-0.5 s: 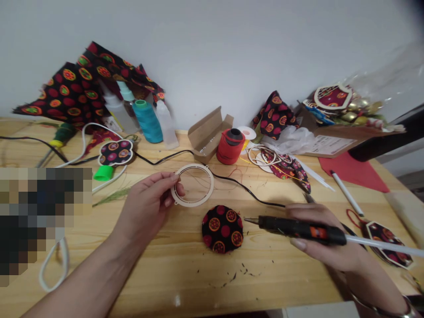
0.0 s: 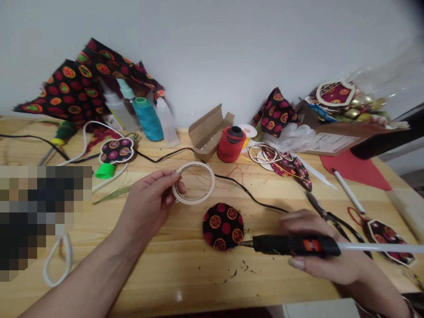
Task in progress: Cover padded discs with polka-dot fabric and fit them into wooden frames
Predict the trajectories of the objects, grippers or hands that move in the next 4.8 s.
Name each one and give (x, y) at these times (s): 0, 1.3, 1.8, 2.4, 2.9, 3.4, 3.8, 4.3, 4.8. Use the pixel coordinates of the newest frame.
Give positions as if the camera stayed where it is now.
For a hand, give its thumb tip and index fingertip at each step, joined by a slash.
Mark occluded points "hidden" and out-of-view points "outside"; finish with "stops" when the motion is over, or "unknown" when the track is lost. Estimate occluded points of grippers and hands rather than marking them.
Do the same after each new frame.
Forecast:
black hot glue gun: (298, 246) (286, 248) (289, 246) (311, 204) (309, 189) (304, 191) (304, 192) (304, 193) hidden
round wooden ring frame: (193, 183) (194, 183) (193, 184) (194, 185) (222, 218) (225, 225) stops
left hand: (182, 177)/(181, 183) (182, 177)/(182, 182) (182, 177)/(181, 183) (183, 177)/(182, 184) (211, 204)/(205, 212) (215, 218)/(203, 229) (215, 220)/(200, 232) (214, 218)/(196, 232) (229, 247)/(225, 195)
right hand: (293, 256)/(288, 230) (281, 258)/(278, 239) (283, 258)/(280, 236) (305, 208)/(294, 206) (309, 191)/(292, 195) (301, 195)/(286, 199) (301, 198)/(286, 202) (301, 198)/(287, 203) unknown

